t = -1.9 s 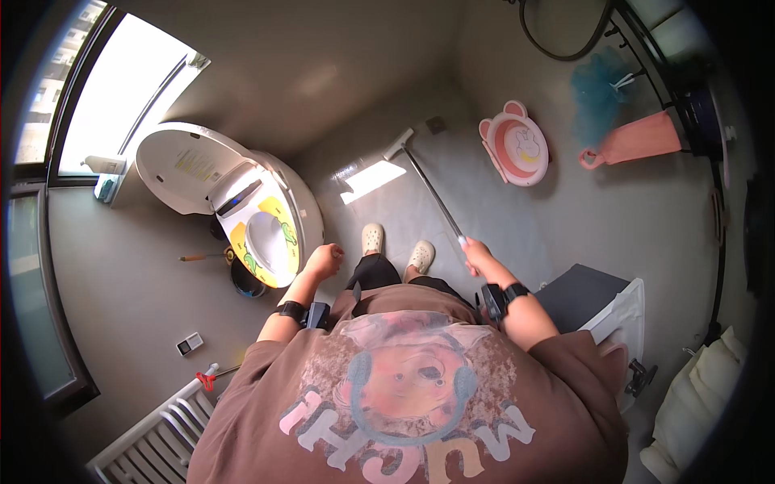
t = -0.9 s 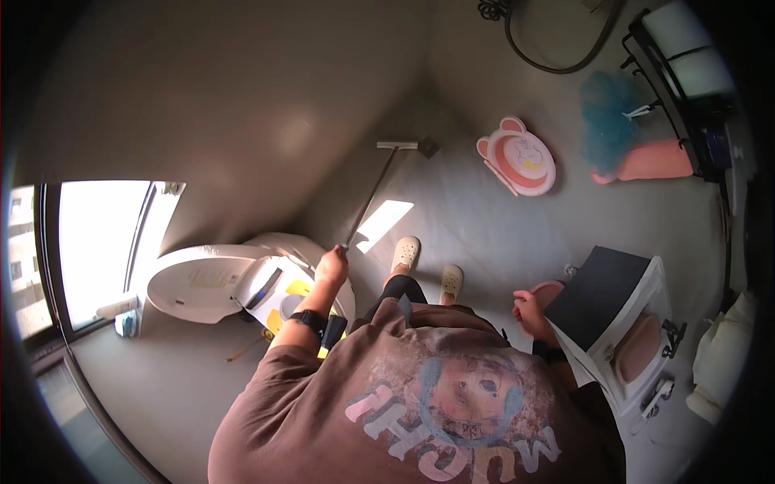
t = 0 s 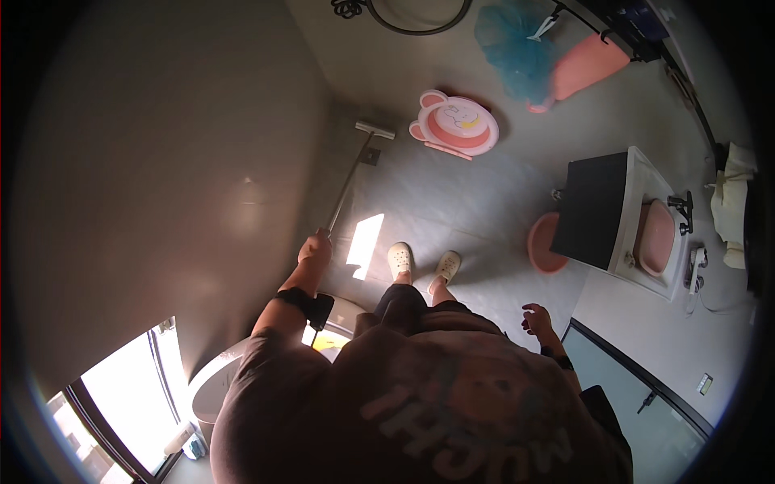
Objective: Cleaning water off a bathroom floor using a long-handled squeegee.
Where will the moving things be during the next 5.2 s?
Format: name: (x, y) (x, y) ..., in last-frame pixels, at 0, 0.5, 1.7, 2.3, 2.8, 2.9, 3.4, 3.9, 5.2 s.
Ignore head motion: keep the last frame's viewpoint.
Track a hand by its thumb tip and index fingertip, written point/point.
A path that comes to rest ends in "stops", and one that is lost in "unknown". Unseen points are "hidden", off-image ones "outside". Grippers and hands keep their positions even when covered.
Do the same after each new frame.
long-handled squeegee: (349, 183) (388, 197) (420, 243) (443, 271) (466, 268) (439, 266) (457, 260) (487, 276) (535, 341)
left hand: (328, 238)/(324, 233) (357, 253)/(353, 251) (373, 292)/(362, 286) (381, 303)/(371, 292) (406, 281)/(391, 269) (371, 285)/(354, 273) (390, 265)/(374, 256) (433, 268)/(425, 255) (513, 322)/(504, 319)
right hand: (526, 316)/(523, 309) (527, 318)/(525, 311) (532, 354)/(530, 348) (526, 380)/(525, 374) (522, 391)/(521, 385) (517, 395)/(517, 389) (509, 389)/(509, 382) (480, 399)/(480, 393) (486, 394)/(487, 389)

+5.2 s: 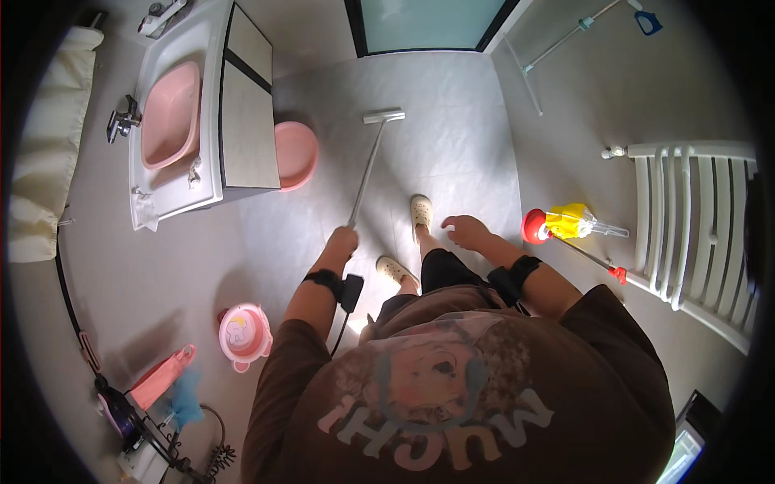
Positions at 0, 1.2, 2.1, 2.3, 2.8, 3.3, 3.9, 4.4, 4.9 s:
long-handled squeegee: (367, 173) (472, 149) (490, 117) (480, 132) (480, 123) (493, 125) (502, 109) (500, 116) (467, 100)
left hand: (353, 232)/(355, 245) (321, 238)/(323, 240) (304, 249)/(303, 252) (281, 219)/(282, 221) (265, 162)/(267, 166) (281, 139)/(280, 142) (292, 126)/(290, 129) (305, 114)/(305, 118) (318, 108)/(319, 111)
right hand: (450, 233)/(445, 227) (502, 211)/(501, 198) (503, 170)/(504, 164) (496, 190)/(495, 185) (481, 178)/(482, 173) (483, 169)/(481, 169) (493, 145)/(488, 146) (490, 153)/(485, 160) (482, 149)/(479, 152)

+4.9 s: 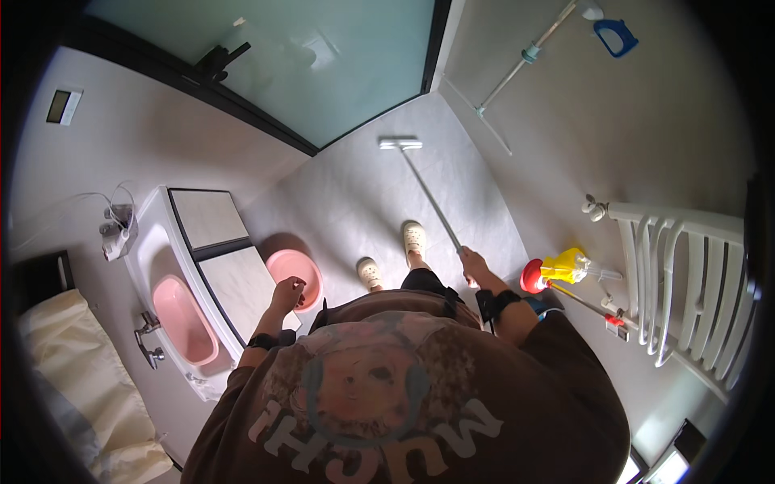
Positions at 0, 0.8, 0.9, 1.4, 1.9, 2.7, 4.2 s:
long-handled squeegee: (432, 201) (428, 156) (405, 162) (355, 228) (306, 224) (298, 213) (316, 213)
left hand: (302, 286)/(304, 285) (315, 340)/(319, 340) (319, 345)/(322, 345) (318, 344)/(322, 343) (316, 362)/(320, 362) (328, 365)/(332, 363) (415, 341)/(417, 337)
right hand: (461, 252)/(460, 252) (441, 210)/(439, 211) (432, 211)/(430, 210) (419, 233)/(420, 231) (358, 226)/(361, 222) (350, 200)/(354, 196) (357, 167)/(354, 165)

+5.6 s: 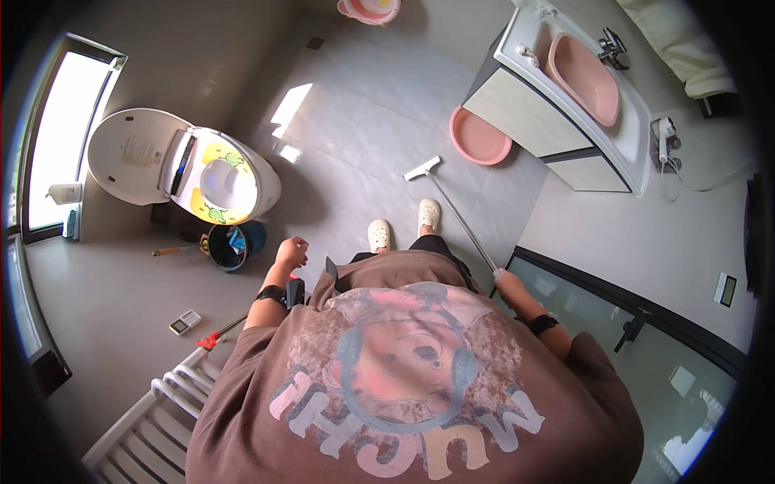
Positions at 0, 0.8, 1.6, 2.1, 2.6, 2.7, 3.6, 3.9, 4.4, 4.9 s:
long-handled squeegee: (463, 223) (467, 149) (447, 143) (429, 128) (415, 117) (417, 120) (404, 127) (409, 116) (435, 127) (410, 97)
left hand: (305, 246)/(306, 246) (340, 255)/(340, 257) (350, 280)/(350, 280) (342, 267)/(344, 267) (328, 283)/(330, 284) (323, 280)/(324, 281) (305, 275)/(307, 276) (301, 262)/(304, 264) (309, 216)/(311, 218) (299, 209)/(302, 211)
right hand: (498, 276)/(497, 278) (503, 199)/(499, 183) (499, 181)/(490, 167) (476, 164)/(470, 150) (451, 154)/(449, 143) (454, 157)/(451, 144) (448, 169)/(445, 156) (464, 155)/(457, 140) (499, 166)/(489, 149) (465, 134)/(461, 120)

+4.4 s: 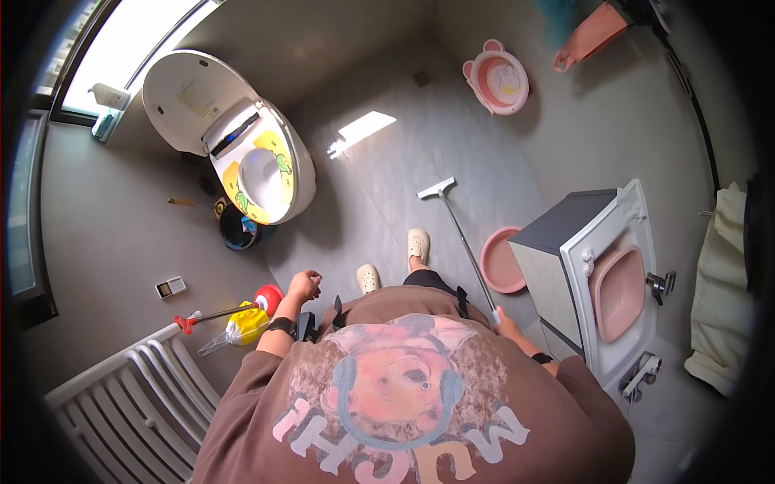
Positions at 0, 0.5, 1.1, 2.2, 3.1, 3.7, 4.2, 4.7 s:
long-handled squeegee: (470, 254) (467, 217) (457, 244) (470, 250) (492, 200) (468, 235) (414, 235) (409, 228)
left hand: (319, 277)/(321, 278) (314, 271)/(315, 270) (307, 292)/(309, 291) (316, 285)/(318, 284) (324, 275)/(325, 275) (315, 290)/(316, 290) (314, 294)/(316, 293) (309, 319)/(310, 319)
right hand: (496, 322)/(499, 302) (489, 282)/(494, 265) (480, 314)/(485, 305) (477, 318)/(481, 318) (492, 266)/(490, 269) (477, 308)/(480, 308) (471, 292)/(473, 289) (465, 286)/(468, 283)

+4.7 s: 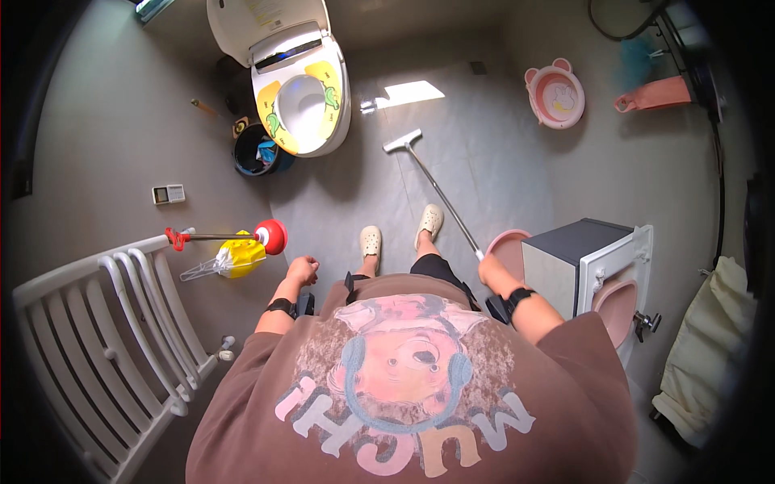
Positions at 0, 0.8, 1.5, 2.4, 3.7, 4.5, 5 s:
long-handled squeegee: (444, 200) (432, 177) (428, 176) (415, 147) (429, 225) (419, 138) (445, 135)
left hand: (317, 265)/(317, 266) (310, 281)/(312, 282) (307, 294)/(309, 295) (306, 285)/(308, 286) (300, 252)/(302, 251) (306, 257)/(307, 258) (320, 231)/(320, 233)
right hand: (484, 271)/(486, 268) (475, 250)/(476, 247) (472, 252)/(473, 245) (444, 207)/(445, 207) (466, 280)/(465, 260) (452, 184)/(451, 173) (480, 191)/(477, 176)

